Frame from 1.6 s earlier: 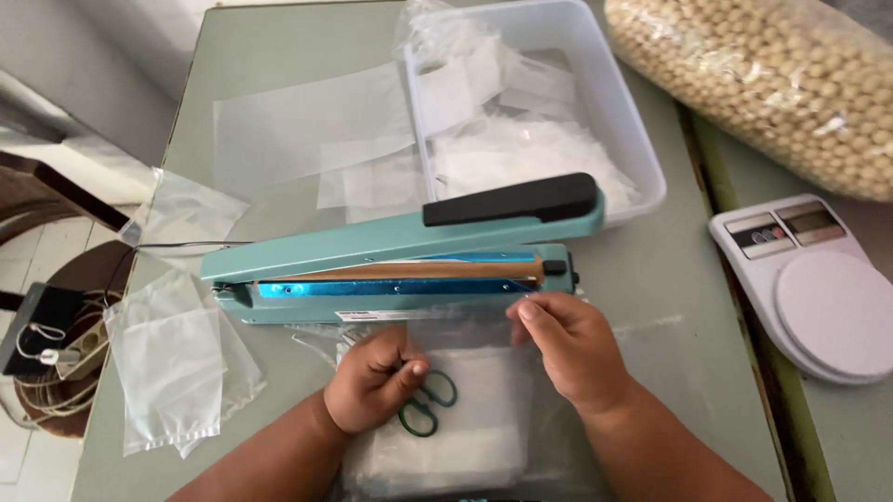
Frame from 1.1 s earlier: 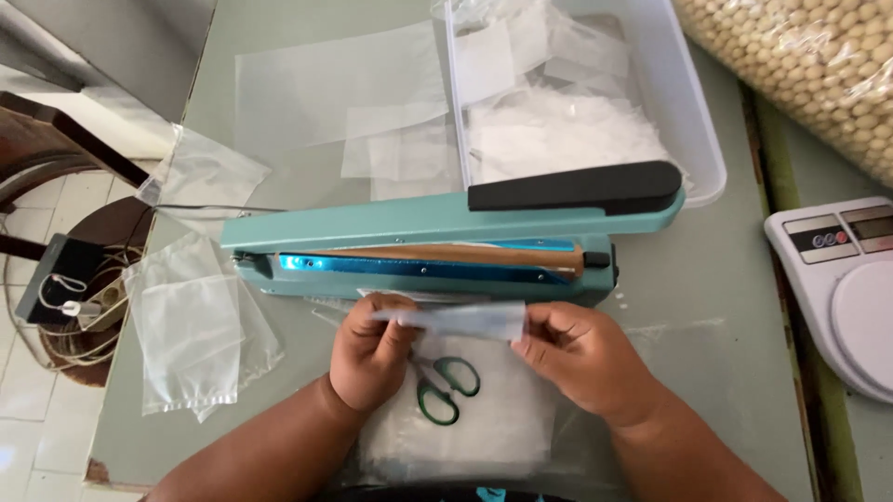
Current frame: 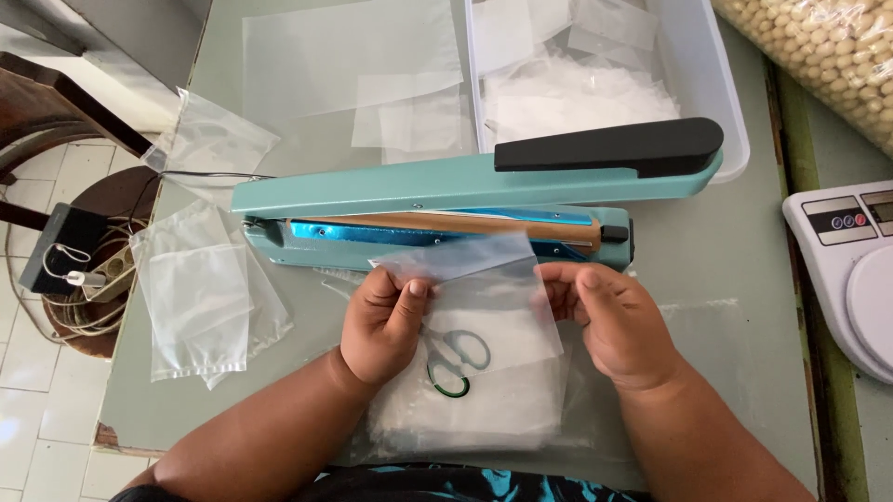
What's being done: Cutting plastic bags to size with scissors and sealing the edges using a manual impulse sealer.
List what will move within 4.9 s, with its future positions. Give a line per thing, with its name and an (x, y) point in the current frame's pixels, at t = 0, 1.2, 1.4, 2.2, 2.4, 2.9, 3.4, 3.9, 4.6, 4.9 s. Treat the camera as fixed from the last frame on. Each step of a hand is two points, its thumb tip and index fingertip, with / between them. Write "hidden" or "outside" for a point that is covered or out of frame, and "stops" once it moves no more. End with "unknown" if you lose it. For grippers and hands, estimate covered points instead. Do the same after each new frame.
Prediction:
small clear plastic bag: (481, 300) (497, 291) (500, 289) (482, 274) stops
teal impulse sealer with black handle: (458, 209) (458, 209) (458, 209) (458, 209) (458, 209) (458, 209) (431, 200) (434, 210) stops
left hand: (416, 282)/(422, 298) (419, 336)/(437, 256) (451, 339)/(474, 314) (436, 288)/(459, 311) (436, 284)/(454, 317) stops
right hand: (584, 272)/(542, 269) (561, 321)/(541, 329) (543, 303)/(524, 318) (564, 291)/(541, 321) (589, 293)/(579, 293) (659, 239)/(665, 211) (583, 206)/(610, 159) (581, 217)/(602, 168) (587, 209)/(616, 153) (584, 214)/(608, 163)

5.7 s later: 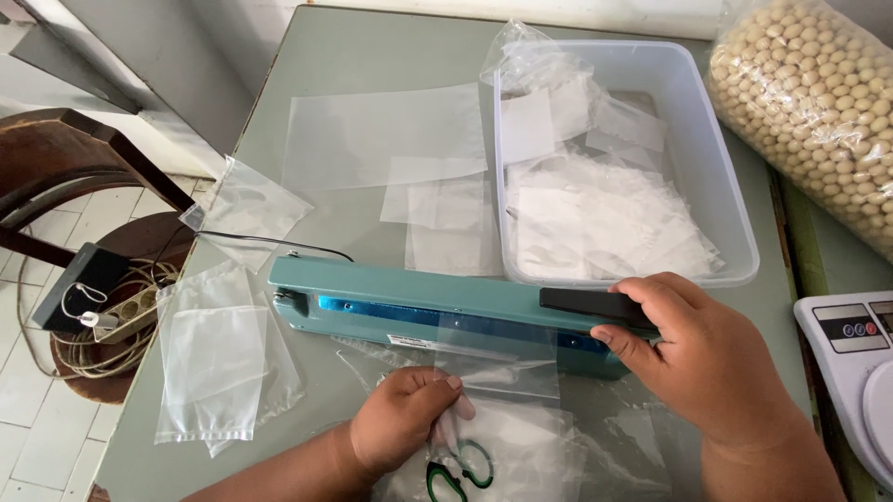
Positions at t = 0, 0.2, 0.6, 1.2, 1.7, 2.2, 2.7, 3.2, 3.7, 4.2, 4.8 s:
left hand: (457, 379)/(470, 416) (458, 379)/(471, 415) (457, 379)/(470, 415) (458, 380)/(471, 416) (459, 380)/(472, 416) (459, 379)/(472, 415) (459, 380)/(471, 415) (460, 381)/(470, 414) (473, 393)/(466, 411) (455, 366)/(472, 384) (459, 366)/(467, 373)

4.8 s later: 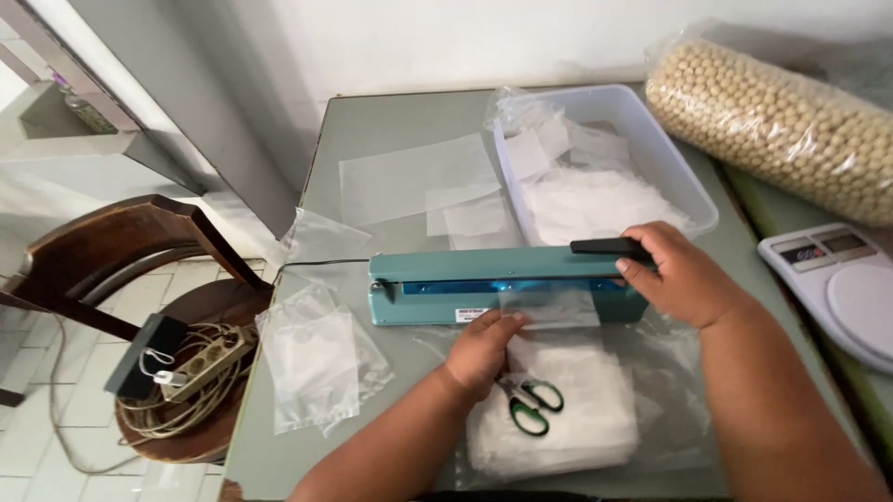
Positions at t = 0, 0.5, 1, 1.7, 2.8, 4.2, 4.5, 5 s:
small clear plastic bag: (548, 311) (550, 313) (550, 308) (547, 303) (544, 297) (563, 329) (557, 329) (556, 346)
teal impulse sealer with black handle: (513, 280) (512, 282) (511, 274) (518, 262) stops
left hand: (520, 314)/(525, 324) (528, 319)/(531, 330) (527, 321)/(530, 330) (526, 319)/(533, 330) (521, 321)/(534, 340) (519, 324)/(536, 331) (514, 322)/(526, 314) (512, 319)/(521, 315)
right hand: (622, 261)/(624, 240) (622, 262)/(623, 238) (630, 243)/(636, 203) (638, 243)/(695, 217) (584, 282)/(586, 309) (606, 324)/(600, 333) (595, 330)/(595, 344) (594, 339)/(589, 347)

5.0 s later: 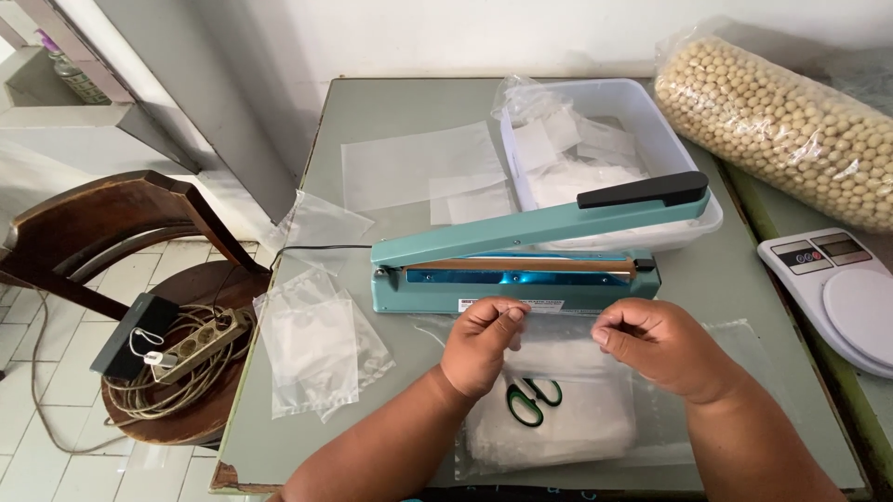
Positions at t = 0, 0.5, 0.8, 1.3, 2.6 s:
small clear plastic bag: (561, 339) (560, 336) (569, 332) (590, 356) (546, 301)
left hand: (517, 310)/(526, 306) (508, 304)/(520, 303) (517, 312)/(522, 309) (546, 341)/(541, 343) (515, 311)/(515, 311)
right hand: (601, 333)/(594, 341) (603, 325)/(599, 331) (616, 300)/(611, 306) (605, 311)/(601, 299) (524, 407)/(544, 406)

